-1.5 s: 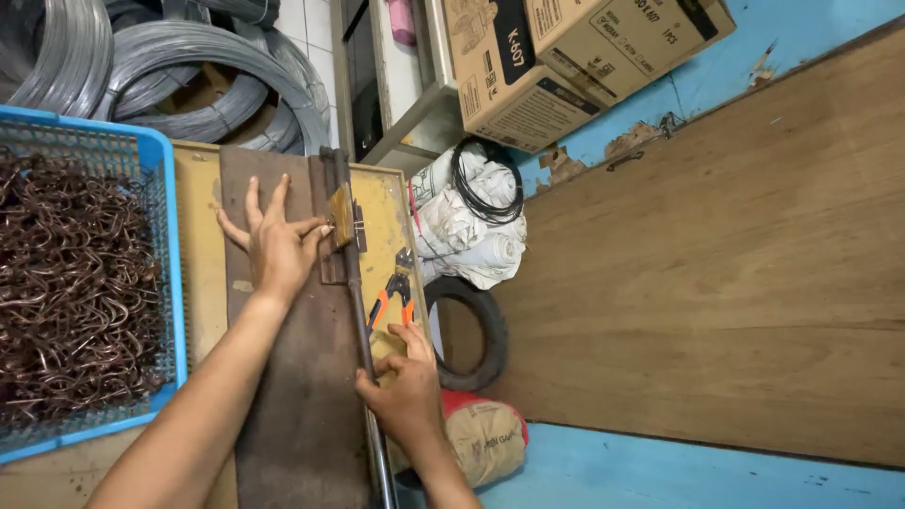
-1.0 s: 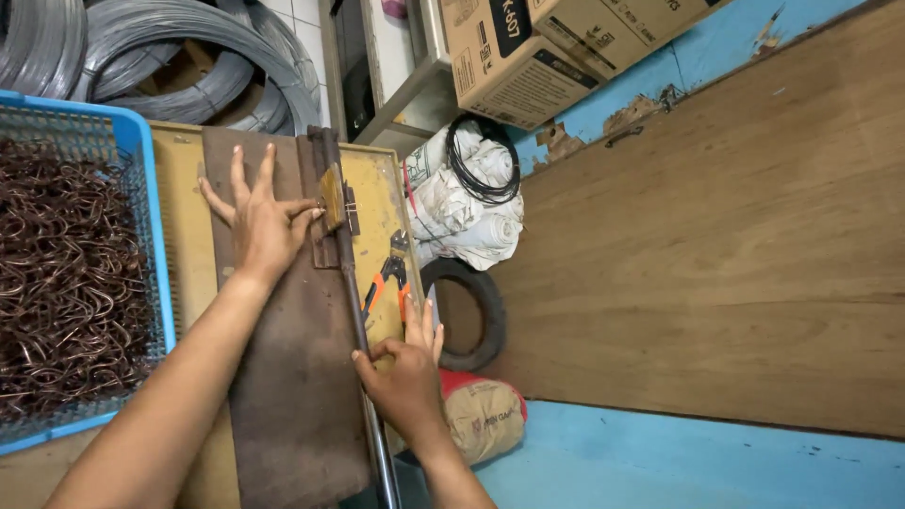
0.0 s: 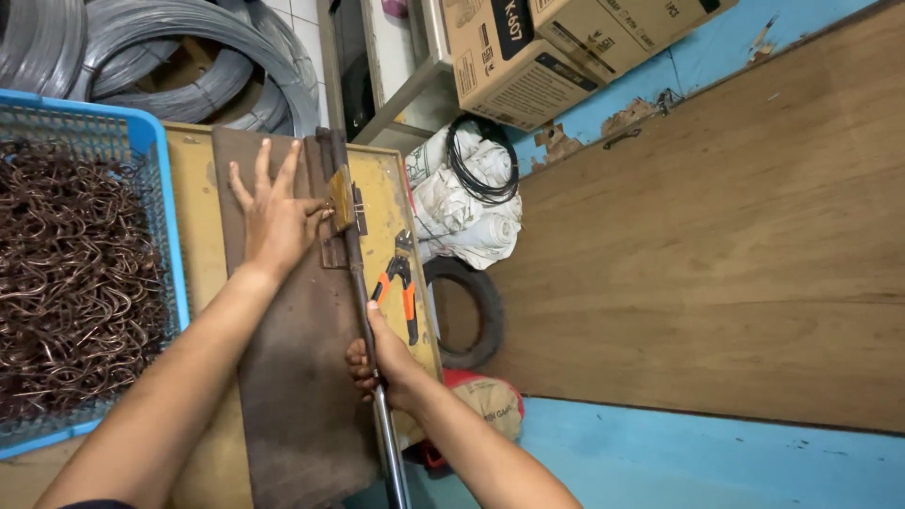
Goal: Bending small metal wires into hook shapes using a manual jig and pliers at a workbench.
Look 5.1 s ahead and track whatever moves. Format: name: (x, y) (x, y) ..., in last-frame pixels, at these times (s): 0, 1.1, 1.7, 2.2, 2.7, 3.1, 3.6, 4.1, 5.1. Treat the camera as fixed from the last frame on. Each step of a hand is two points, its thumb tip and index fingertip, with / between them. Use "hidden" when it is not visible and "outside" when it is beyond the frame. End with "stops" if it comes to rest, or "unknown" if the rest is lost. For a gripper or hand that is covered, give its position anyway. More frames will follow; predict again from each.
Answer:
long metal lever of the bending jig: (366, 325) (360, 318) (363, 310) (361, 314) (361, 314) (359, 317) (361, 318) (365, 332) (386, 319)
small copper-colored wire piece: (332, 208) (334, 211) (337, 208) (336, 211) (335, 211) (336, 212) (336, 213) (334, 219) (337, 242)
left hand: (326, 213)/(326, 208) (330, 217)/(323, 213) (331, 216)/(329, 208) (330, 217)/(329, 206) (329, 215)/(329, 207) (330, 218)/(328, 205) (329, 218)/(326, 205) (322, 221)/(319, 211) (325, 244)/(324, 235)
right hand: (373, 298)/(353, 358) (361, 302)/(340, 359) (364, 302)/(346, 360) (365, 309)/(347, 363) (361, 308)/(343, 364) (363, 306)/(346, 364) (367, 306)/(352, 358) (361, 334)/(373, 341) (378, 319)/(393, 324)

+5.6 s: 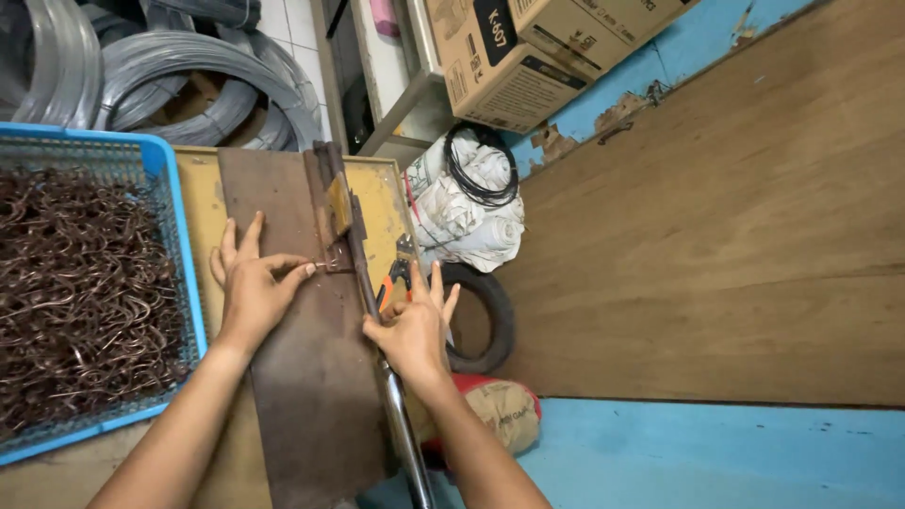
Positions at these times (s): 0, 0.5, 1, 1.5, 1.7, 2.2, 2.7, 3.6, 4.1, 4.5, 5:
small copper-colored wire piece: (325, 263) (322, 265) (340, 310) (136, 376) (97, 376) hidden hidden hidden hidden hidden hidden
small copper-colored wire piece: hidden hidden hidden hidden hidden hidden hidden outside (304, 226) (339, 232) (308, 227)
left hand: (309, 270)/(307, 264) (306, 275)/(300, 266) (316, 316)/(318, 308) (86, 396)/(93, 381) (61, 394)/(60, 386) outside outside outside (276, 233)/(286, 220) (307, 236)/(314, 229) (284, 235)/(283, 227)
right hand: (366, 323)/(382, 324) (357, 329)/(372, 332) (363, 303)/(361, 288) (158, 363)/(163, 341) (121, 372)/(114, 363) outside outside (26, 223)/(33, 192) (328, 215)/(325, 222) (363, 221)/(362, 219) (360, 345)/(374, 343)

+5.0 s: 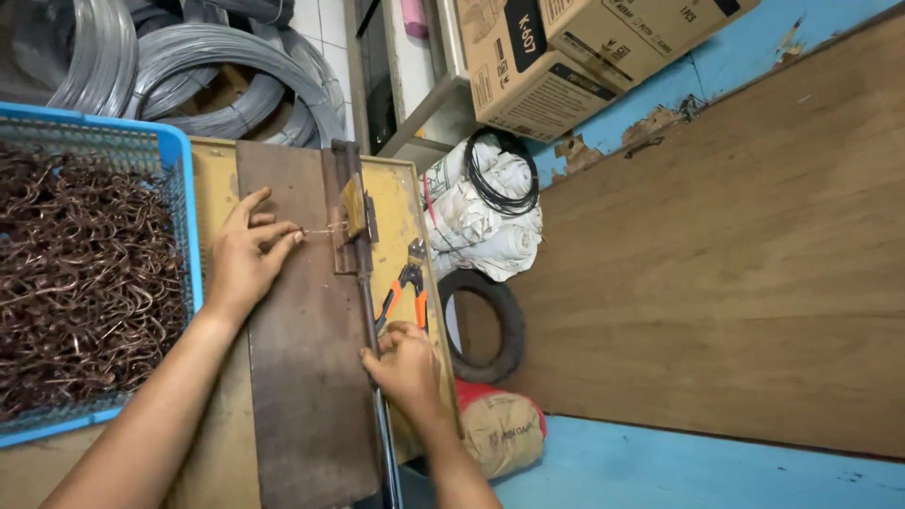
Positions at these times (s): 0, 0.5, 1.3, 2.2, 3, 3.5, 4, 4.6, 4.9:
long metal lever of the bending jig: (372, 332) (396, 336) (401, 335) (374, 331) (376, 330) (377, 324) (373, 321) stops
small copper-colored wire piece: (321, 230) (321, 233) (334, 230) (344, 220) stops
left hand: (296, 237)/(296, 228) (295, 236)/(295, 228) (319, 234)/(318, 227) (337, 218)/(336, 214) (342, 218)/(338, 214) stops
right hand: (366, 354)/(379, 352) (387, 343)/(401, 344) (390, 338)/(404, 341) (368, 347)/(377, 357) (381, 330)/(356, 370) (384, 300)/(370, 365) (378, 308)/(359, 369) stops

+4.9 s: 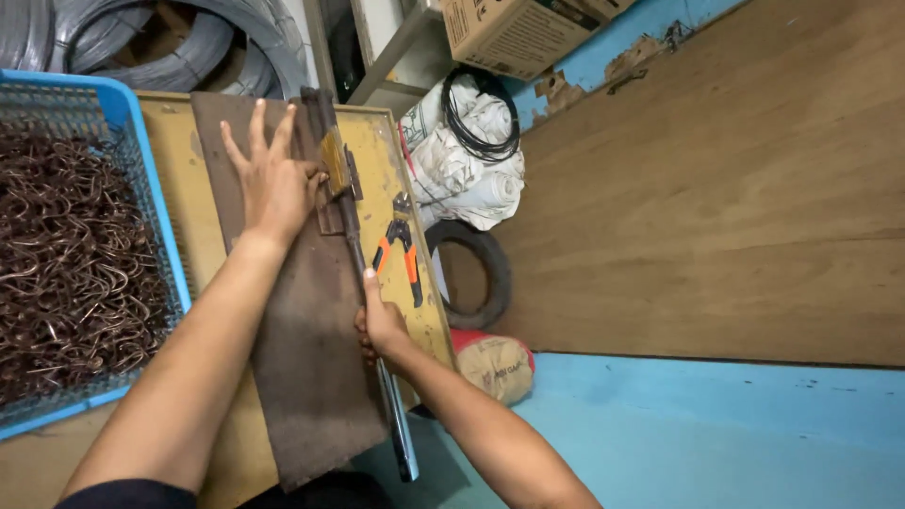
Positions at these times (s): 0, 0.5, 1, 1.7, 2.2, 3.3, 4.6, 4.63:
long metal lever of the bending jig: (363, 277) (364, 279) (362, 275) (367, 281) (367, 283) (388, 268) (371, 287) (371, 288)
small copper-colored wire piece: (327, 174) (329, 175) (328, 176) (328, 176) (327, 179) (331, 198) (340, 231) (340, 232)
left hand: (325, 174)/(320, 175) (330, 180)/(327, 180) (327, 175)/(329, 173) (321, 179)/(323, 172) (321, 184)/(320, 171) (322, 203)/(321, 194) (319, 241)/(316, 232) (321, 242)/(318, 232)
right hand: (365, 270)/(356, 332) (373, 272)/(368, 326) (372, 267)/(365, 326) (369, 279)/(360, 333) (362, 289)/(369, 301) (380, 273)/(395, 280) (366, 294)/(379, 292) (366, 294)/(378, 293)

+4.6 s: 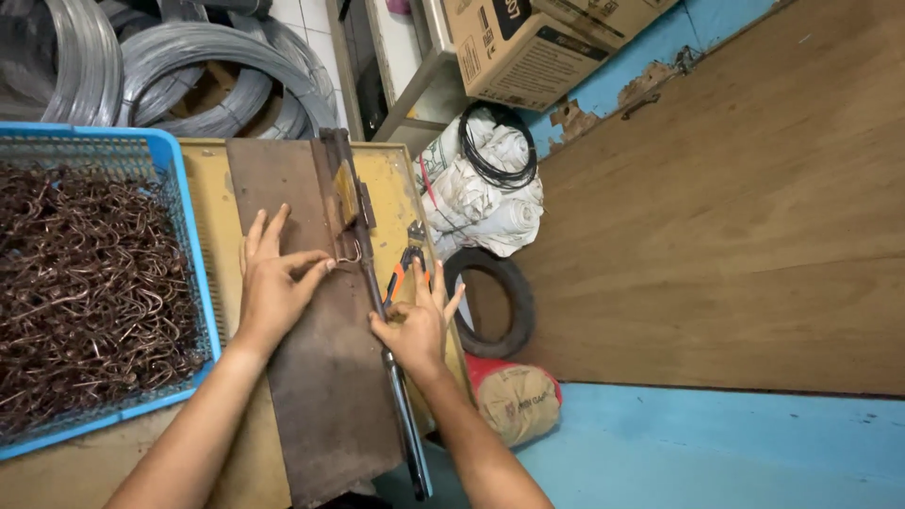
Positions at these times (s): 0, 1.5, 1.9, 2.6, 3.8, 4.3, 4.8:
long metal lever of the bending jig: (379, 310) (359, 316) stops
small copper-colored wire piece: (348, 256) (45, 314) hidden hidden hidden hidden hidden
small copper-colored wire piece: hidden hidden hidden hidden outside (154, 283) (273, 222)
left hand: (331, 265)/(328, 256) (27, 337)/(24, 326) outside outside outside (109, 304)/(119, 294) (254, 229)/(259, 227)
right hand: (374, 315)/(386, 314) (80, 308)/(78, 273) (36, 307)/outside outside outside (189, 266)/(185, 266) (371, 286)/(389, 268)

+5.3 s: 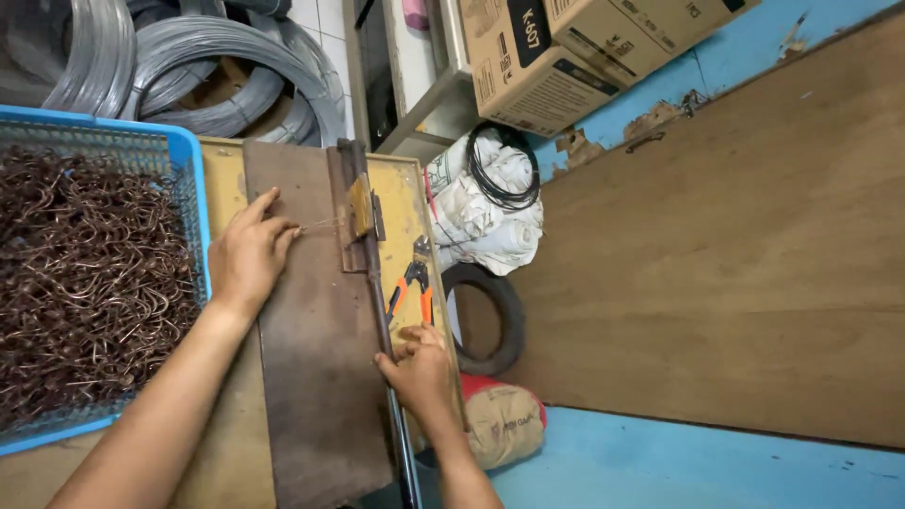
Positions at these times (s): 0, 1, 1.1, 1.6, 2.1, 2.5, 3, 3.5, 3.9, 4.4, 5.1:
long metal lever of the bending jig: (386, 339) (411, 333) (410, 333) (410, 335) (402, 331) (389, 328) (389, 329) (387, 324) (383, 314) stops
small copper-colored wire piece: (320, 226) (333, 230) (333, 229) (342, 225) (353, 220) stops
left hand: (294, 232)/(294, 230) (315, 235)/(310, 230) (317, 233)/(310, 231) (328, 229)/(326, 226) (350, 221)/(349, 218) stops
right hand: (377, 359)/(393, 359) (406, 348)/(417, 351) (406, 348)/(417, 351) (404, 349)/(417, 351) (397, 350)/(407, 357) (385, 356)/(393, 365) (391, 344)/(391, 359) (397, 299)/(360, 367) (394, 298)/(376, 358) (387, 301)/(376, 359) (380, 308)/(363, 363)

